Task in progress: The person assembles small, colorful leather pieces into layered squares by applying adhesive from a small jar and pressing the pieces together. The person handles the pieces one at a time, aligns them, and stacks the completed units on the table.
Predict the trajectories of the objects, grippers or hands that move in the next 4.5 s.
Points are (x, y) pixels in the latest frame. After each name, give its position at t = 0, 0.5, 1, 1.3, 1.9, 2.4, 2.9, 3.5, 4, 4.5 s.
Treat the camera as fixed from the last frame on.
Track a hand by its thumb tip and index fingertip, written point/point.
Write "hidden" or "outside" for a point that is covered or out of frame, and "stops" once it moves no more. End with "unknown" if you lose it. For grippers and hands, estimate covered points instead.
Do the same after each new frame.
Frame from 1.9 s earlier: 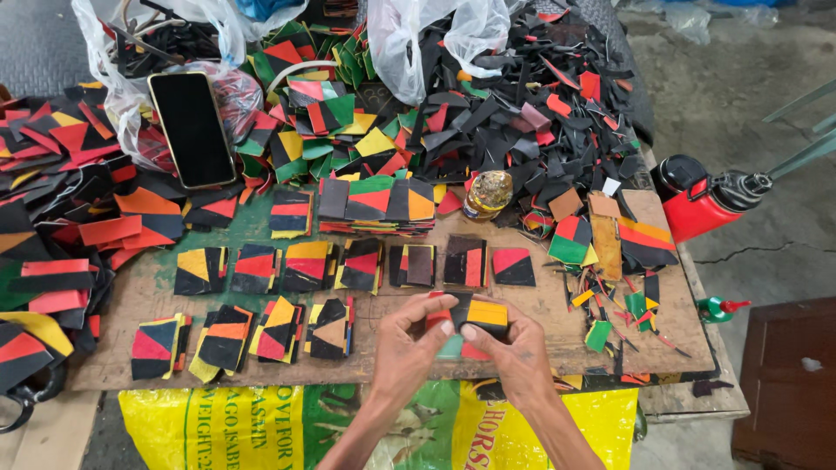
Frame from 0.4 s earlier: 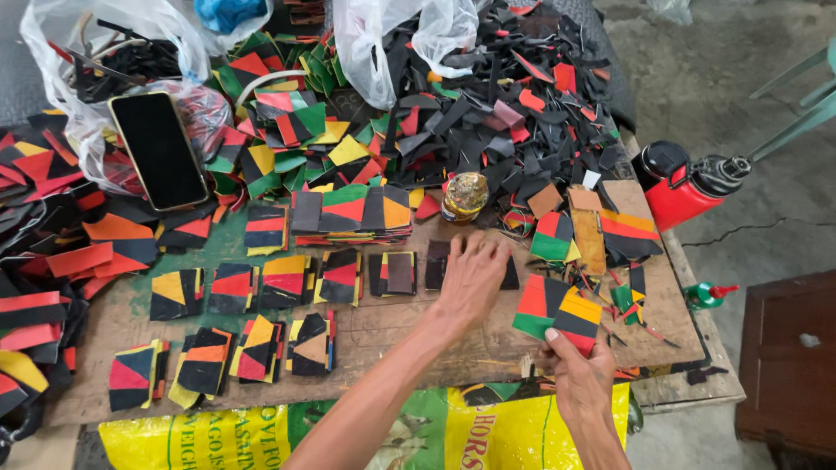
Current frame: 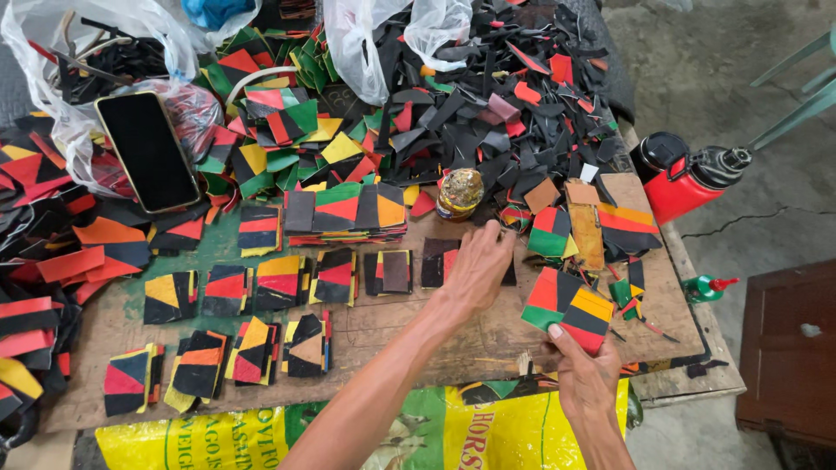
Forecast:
red, green, yellow and black patchwork piece: (568, 309) (556, 314) (492, 326) (471, 329) (475, 326) (465, 327) (467, 327) (464, 323) stops
crimson and black leather square: (507, 270) (455, 309) (394, 328) (368, 339) (360, 336) (366, 340) (365, 350) (373, 340) stops
left hand: (488, 269)/(507, 239) (432, 320)/(455, 304) (402, 345)/(406, 322) (392, 350)/(394, 324) (373, 343)/(347, 307) (380, 338)/(369, 301) (385, 342)/(351, 299) (399, 349)/(393, 314) stops
right hand: (556, 330)/(574, 314) (536, 336)/(557, 310) (475, 350)/(487, 324) (455, 351)/(461, 330) (458, 349)/(462, 329) (449, 351)/(454, 331) (451, 350)/(455, 329) (451, 345)/(453, 324) stops

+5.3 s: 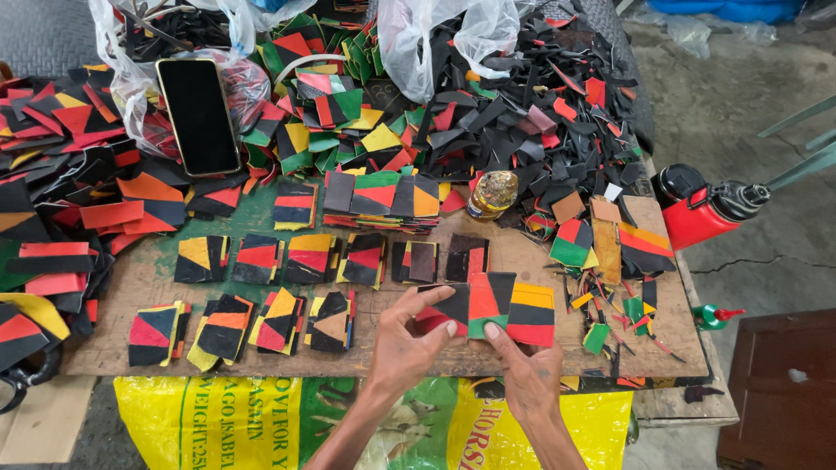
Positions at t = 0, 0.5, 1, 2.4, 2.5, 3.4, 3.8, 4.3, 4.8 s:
red, green, yellow and black patchwork piece: (511, 309) (510, 313) (510, 310) (510, 325) (518, 330) (524, 338) stops
crimson and black leather square: (441, 309) (437, 309) (439, 307) (440, 314) (449, 317) (453, 323) (450, 319) (452, 323) (457, 323)
left hand: (454, 326)/(451, 291) (456, 325)/(443, 287) (463, 332)/(446, 284) (463, 331)/(451, 294) (469, 333)/(458, 292) (468, 328)/(465, 292) (460, 324)/(456, 282) (461, 330)/(460, 289) (453, 311)/(449, 259)
right hand: (492, 331)/(503, 309) (476, 334)/(489, 317) (481, 333)/(494, 313) (546, 318)/(573, 276) (538, 314)/(565, 258) (509, 304)/(491, 275) (513, 303)/(496, 280) (512, 314)/(497, 274) (514, 295)/(498, 270)

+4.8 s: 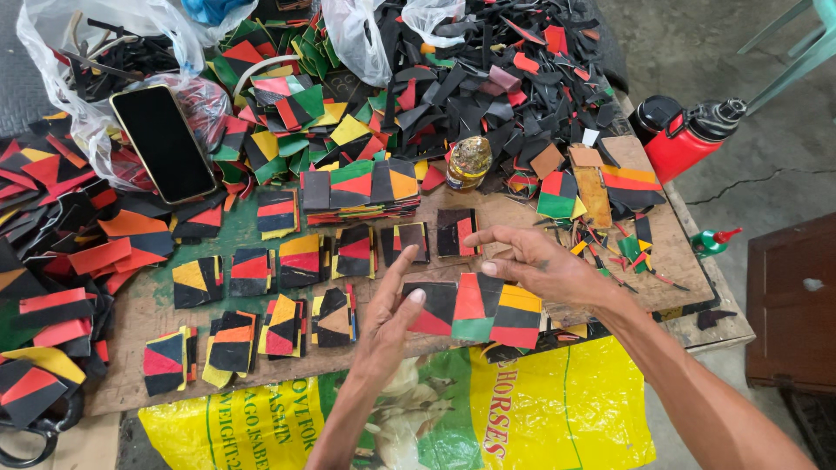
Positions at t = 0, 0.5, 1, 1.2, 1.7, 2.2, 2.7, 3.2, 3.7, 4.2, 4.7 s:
red, green, yellow and black patchwork piece: (498, 312) (501, 319) (503, 325) (501, 324) (490, 329) (491, 331) (493, 330) (490, 331) (485, 337) (485, 333) (453, 309)
crimson and black leather square: (430, 308) (435, 314) (436, 319) (436, 320) (429, 317) (430, 316) (428, 326) (425, 328) (422, 328) (421, 331) (391, 325)
left hand: (423, 298)/(412, 246) (437, 299)/(445, 266) (442, 307)/(448, 276) (443, 309)/(448, 275) (453, 321)/(443, 287) (446, 326)/(436, 286) (447, 311)/(440, 283) (442, 311)/(436, 287) (442, 312)/(439, 297) (438, 317)/(436, 294) (413, 314)/(400, 292)
right hand: (482, 270)/(465, 248) (478, 274)/(464, 250) (482, 300)/(462, 250) (481, 301)/(462, 252) (467, 325)/(449, 277) (468, 323)/(453, 276) (465, 318)/(448, 270) (461, 316)/(449, 272) (452, 322)/(441, 274) (459, 321)/(444, 270) (478, 308)/(489, 249)

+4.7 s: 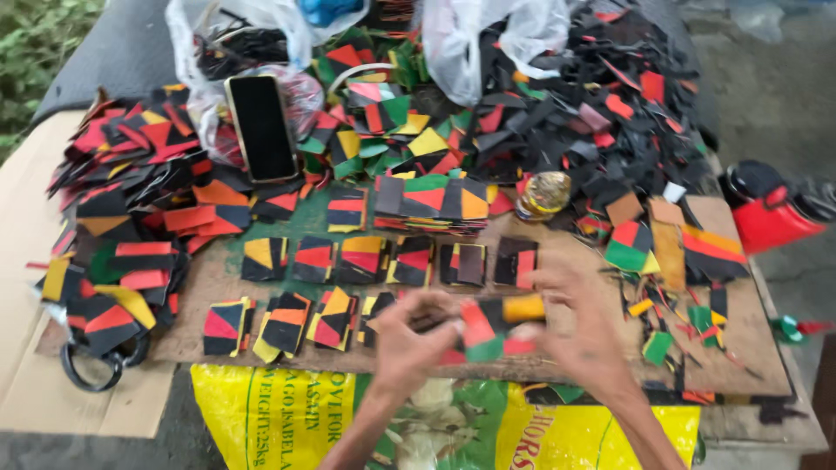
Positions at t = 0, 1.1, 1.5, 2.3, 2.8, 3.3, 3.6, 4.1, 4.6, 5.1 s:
black square with a red triangle: hidden hidden hidden hidden hidden hidden hidden hidden (48, 233) (104, 244)
left hand: (462, 326)/(451, 302) (445, 320)/(436, 297) (449, 319)/(444, 301) (450, 320)/(445, 303) (432, 312)/(438, 304) (441, 333)/(436, 318) (445, 340)/(437, 322) (69, 352)/(15, 360) (47, 274)/(35, 283) (441, 348)/(424, 306)
right hand: (529, 332)/(550, 274) (464, 324)/(478, 308) (470, 323)/(482, 311) (470, 324)/(490, 309) (499, 322)/(480, 315) (468, 345)/(468, 341) (466, 345)/(468, 329) (476, 344)/(482, 332) (474, 344)/(481, 335) (457, 349)/(460, 346)

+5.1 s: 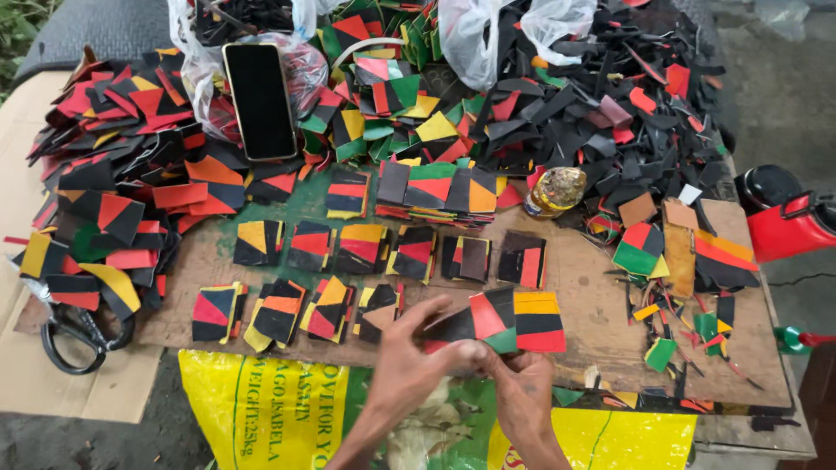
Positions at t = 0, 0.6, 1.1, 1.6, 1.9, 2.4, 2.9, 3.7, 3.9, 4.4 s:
red, green, yellow and black patchwork piece: (517, 321) (518, 323) (526, 312) (562, 326) (507, 275) (566, 335) (619, 346) (629, 326) (640, 325) (640, 325)
crimson and black leather square: (448, 329) (452, 326) (456, 318) (485, 327) (428, 282) (491, 314) (566, 310) (593, 282) (599, 279) (599, 279)
green, red and black square with a yellow edge: (640, 251) (640, 251) (640, 251) (640, 251) (640, 251) (640, 251) (675, 243) stops
left hand: (464, 349)/(446, 303) (481, 329)/(471, 311) (479, 338)/(476, 313) (522, 340)/(510, 307) (468, 297)/(457, 277) (521, 333)/(515, 293) (581, 330)/(579, 293) (459, 378)/(455, 375) (435, 369)/(432, 395) (527, 291)/(550, 251)
right hand: (477, 349)/(481, 346) (480, 345)/(482, 335) (501, 337)/(503, 326) (526, 345)/(526, 334) (629, 330)/(643, 294) (652, 291)/(648, 264) (673, 290)/(670, 274) (608, 339)/(648, 297) (624, 339)/(623, 334) (560, 315)/(575, 276)

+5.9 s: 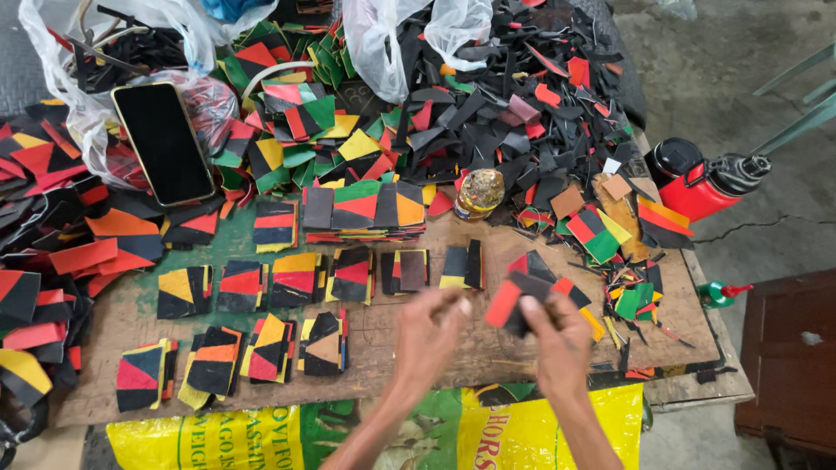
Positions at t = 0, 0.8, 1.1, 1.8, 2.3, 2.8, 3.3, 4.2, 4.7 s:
dark brown square with a red stripe: (517, 305) (523, 314) (491, 358) (475, 326) (472, 326) (470, 330) (472, 328) (476, 327) (470, 340)
small black leather strip: (473, 264) (464, 256) (438, 276) (437, 330) (436, 332) (436, 338) (435, 337) (428, 334) (434, 345)
left hand: (464, 308)/(465, 294) (474, 272)/(462, 272) (464, 284)/(449, 286) (432, 350)/(431, 309) (432, 354)/(430, 307) (429, 357)/(430, 312) (424, 351)/(429, 311) (427, 339)/(401, 296) (430, 361)/(429, 318)
right hand: (524, 301)/(521, 292) (539, 316)/(530, 300) (494, 368)/(493, 337) (474, 334)/(477, 313) (484, 330)/(476, 316) (505, 318)/(475, 311) (502, 321)/(481, 311) (479, 338)/(482, 313) (471, 354)/(476, 324)

